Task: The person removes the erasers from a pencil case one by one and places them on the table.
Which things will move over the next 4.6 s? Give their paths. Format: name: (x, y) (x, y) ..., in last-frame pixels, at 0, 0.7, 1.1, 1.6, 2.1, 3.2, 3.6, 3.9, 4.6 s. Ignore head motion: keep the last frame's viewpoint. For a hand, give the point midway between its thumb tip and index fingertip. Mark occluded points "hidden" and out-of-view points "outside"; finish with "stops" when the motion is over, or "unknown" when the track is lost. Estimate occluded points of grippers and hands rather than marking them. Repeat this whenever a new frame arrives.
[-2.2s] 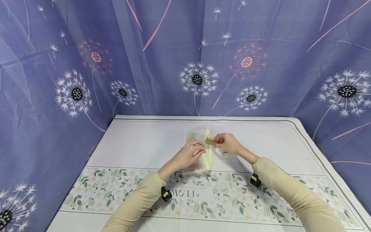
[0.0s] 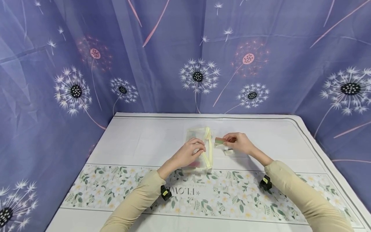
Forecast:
brown and green eraser: (220, 140) (224, 141) (226, 143) (232, 145) (235, 148) (242, 153) stops
right hand: (226, 142) (229, 142) (231, 144) (236, 146) (239, 149) (246, 152) (247, 153) (244, 152) (237, 142)

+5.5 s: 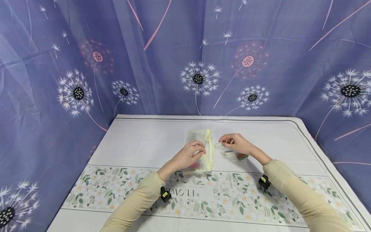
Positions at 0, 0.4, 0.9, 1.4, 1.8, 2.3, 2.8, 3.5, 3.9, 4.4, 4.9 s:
right hand: (223, 143) (219, 145) (214, 149) (209, 153) (205, 157) (206, 159) (205, 159) (208, 157) stops

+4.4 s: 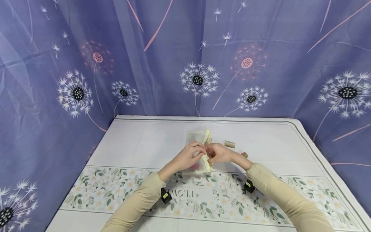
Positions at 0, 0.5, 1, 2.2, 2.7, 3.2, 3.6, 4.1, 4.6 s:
white eraser: hidden (207, 154) (210, 155) (213, 156) (214, 158) (216, 160) (217, 164) stops
right hand: (207, 157) (208, 157) (210, 157) (213, 158) (214, 159) (217, 161) (218, 165) (218, 166) (217, 162)

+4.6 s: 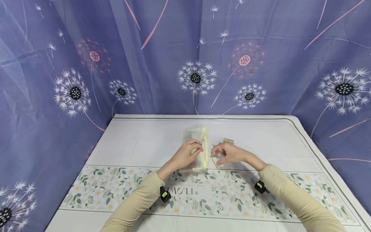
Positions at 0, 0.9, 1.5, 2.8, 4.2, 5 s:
pink eraser: (191, 164) (191, 164) (191, 164) (191, 164) (193, 160) (204, 156)
right hand: (215, 160) (208, 153) (205, 155) (194, 160) (202, 161) (205, 157)

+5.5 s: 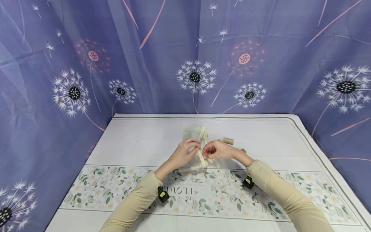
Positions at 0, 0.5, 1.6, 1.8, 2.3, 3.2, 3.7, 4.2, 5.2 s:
pink eraser: (204, 155) (206, 154) (208, 151) (209, 150) (209, 150) (212, 148) (214, 148) (215, 147) (219, 142)
right hand: (207, 155) (209, 154) (213, 150) (214, 150) (215, 150) (217, 149) (218, 147) (219, 146) (224, 142)

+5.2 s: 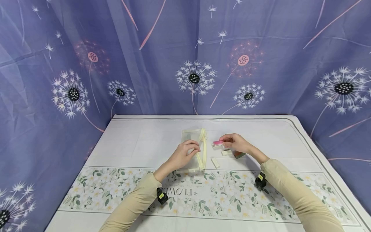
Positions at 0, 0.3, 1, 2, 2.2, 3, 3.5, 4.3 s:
pink eraser: (218, 143) (219, 142) (220, 138) (226, 136) (227, 136) (232, 136) stops
right hand: (223, 143) (224, 141) (224, 138) (231, 136) (232, 136) (236, 137) (237, 137) (231, 133)

